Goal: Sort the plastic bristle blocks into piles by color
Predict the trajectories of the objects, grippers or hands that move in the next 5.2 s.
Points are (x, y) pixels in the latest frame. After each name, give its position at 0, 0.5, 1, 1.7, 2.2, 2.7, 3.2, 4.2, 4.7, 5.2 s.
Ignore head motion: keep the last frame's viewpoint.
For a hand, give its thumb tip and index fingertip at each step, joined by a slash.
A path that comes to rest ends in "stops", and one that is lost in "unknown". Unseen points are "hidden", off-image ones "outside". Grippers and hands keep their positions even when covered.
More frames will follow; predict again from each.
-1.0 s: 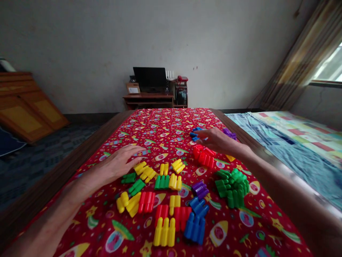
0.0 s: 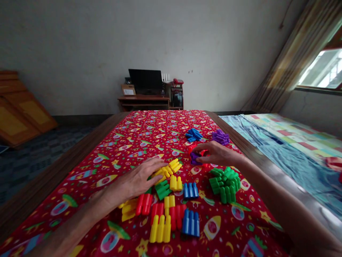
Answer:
purple plastic block: (196, 158) (226, 130) hidden hidden hidden hidden hidden hidden hidden hidden
green three-prong block: (162, 189) (163, 184) (162, 187) (164, 171) (176, 160) (212, 166) (215, 189) stops
yellow two-prong block: (175, 166) (175, 166) (175, 166) (175, 166) (175, 166) (175, 166) (175, 166) (215, 142) (223, 148) (223, 148)
left hand: (161, 175)/(167, 166) (161, 188)/(169, 179) (159, 194)/(169, 185) (160, 173)/(169, 163) (169, 167)/(169, 159) (159, 178)/(165, 173) (161, 172)/(164, 170) (156, 166)/(163, 160) (161, 164)/(160, 161) (163, 165)/(163, 162)
right hand: (197, 159)/(192, 157) (227, 130)/(225, 129) (212, 132)/(213, 134) (195, 140)/(196, 146) (179, 160)/(176, 159) (211, 165)/(213, 168) (220, 167)/(224, 171) (216, 140)/(219, 146) (226, 146)/(231, 153) (224, 142)/(222, 143)

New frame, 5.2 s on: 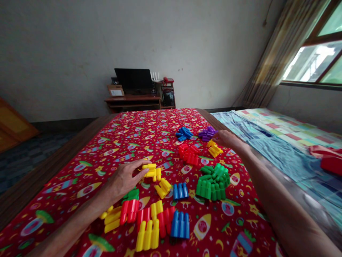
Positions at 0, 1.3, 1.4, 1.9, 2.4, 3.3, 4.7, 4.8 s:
yellow two-prong block: (150, 172) (220, 133) (225, 140) (222, 150) (222, 150) hidden hidden hidden
blue three-prong block: (181, 191) (181, 191) (181, 191) (181, 191) (177, 194) (179, 133) hidden hidden
blue three-prong block: (180, 225) (180, 225) (180, 225) (180, 225) (178, 222) (151, 167) (170, 135) (173, 134)
left hand: (150, 168)/(151, 164) (134, 164)/(134, 160) (132, 166)/(133, 162) (141, 167)/(145, 162) (175, 227)/(185, 222) (153, 172)/(151, 158) (136, 164)/(140, 161) (136, 165)/(140, 162)
right hand: (214, 139)/(213, 140) (219, 134)/(221, 136) (225, 138)/(226, 139) (220, 139)/(224, 143) (179, 201)/(177, 195) (173, 136)/(172, 134) (175, 140)/(177, 144) (181, 139)/(183, 143)

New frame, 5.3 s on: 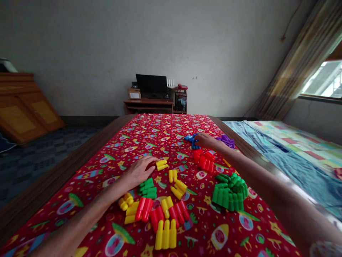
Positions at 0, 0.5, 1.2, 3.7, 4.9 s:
yellow two-prong block: (162, 165) (162, 165) (162, 165) (167, 171) hidden
yellow plastic block: (179, 188) (179, 188) (179, 188) (178, 176) hidden
left hand: (154, 166)/(158, 162) (154, 166)/(158, 162) (153, 166)/(158, 162) (176, 176)/(173, 171) (164, 172)/(165, 171)
right hand: (197, 144)/(194, 142) (196, 135)/(199, 138) (198, 130)/(198, 134) (182, 181)/(178, 182) (217, 166)/(214, 168)

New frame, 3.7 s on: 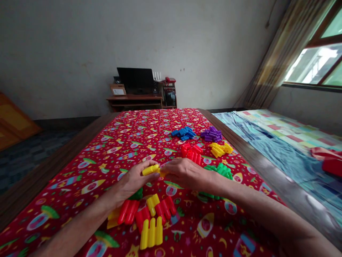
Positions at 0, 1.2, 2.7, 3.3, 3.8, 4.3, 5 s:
yellow two-prong block: (162, 172) (162, 172) (238, 147) (231, 145) (231, 149) hidden hidden
green two-prong block: hidden hidden (136, 180) (136, 180) (136, 180) (144, 170) (188, 155)
left hand: (161, 173)/(159, 169) (149, 170)/(152, 169) (144, 180)/(147, 177) (145, 180)/(147, 177) (146, 180)/(147, 179) (149, 175)/(152, 162) (156, 178)/(158, 169)
right hand: (166, 178)/(163, 179) (202, 159)/(200, 161) (234, 147)/(236, 146) (231, 142)/(229, 144) (234, 146)/(229, 148) (221, 138)/(215, 138) (190, 156)/(189, 157)

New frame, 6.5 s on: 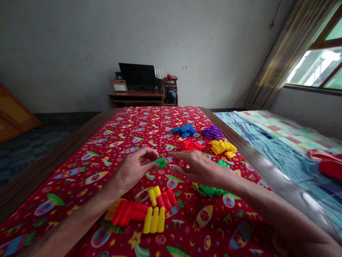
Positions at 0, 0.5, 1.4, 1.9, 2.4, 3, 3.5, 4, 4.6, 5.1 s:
green two-prong block: (160, 163) (186, 164) (223, 165) (223, 165) hidden hidden hidden hidden hidden hidden
left hand: (161, 164)/(157, 158) (163, 175)/(167, 172) (164, 189)/(172, 186) (163, 190)/(171, 187) stops

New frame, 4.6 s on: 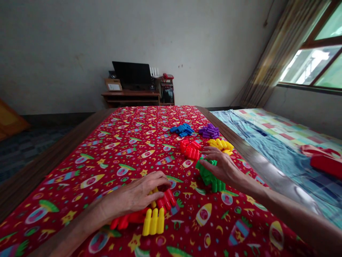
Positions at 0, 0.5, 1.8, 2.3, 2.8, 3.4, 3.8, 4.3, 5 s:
red three-prong block: (167, 201) (167, 201) (164, 169) (182, 147) (189, 142) stops
yellow two-prong block: (154, 196) (154, 196) (158, 181) (155, 172) (157, 168) (163, 166) (184, 138) (229, 137) (223, 143)
yellow three-prong block: (153, 222) (153, 222) (153, 222) (153, 222) (153, 222) (153, 222) (153, 222) (158, 219) (163, 192)
left hand: (163, 193)/(171, 187) (164, 193)/(172, 187) (164, 173)/(160, 167) (164, 175)/(162, 179) (160, 170)/(165, 161) (166, 172)/(164, 162) (162, 170)/(163, 166) (152, 221)/(164, 210) (160, 190)/(167, 181)
right hand: (202, 163)/(202, 160) (218, 156)/(217, 166) (181, 178)/(172, 166) (185, 147)/(183, 149) (190, 136)/(193, 142) (173, 165)/(173, 167) (190, 139)/(191, 144) (230, 136)/(234, 141) (227, 145)/(230, 151)

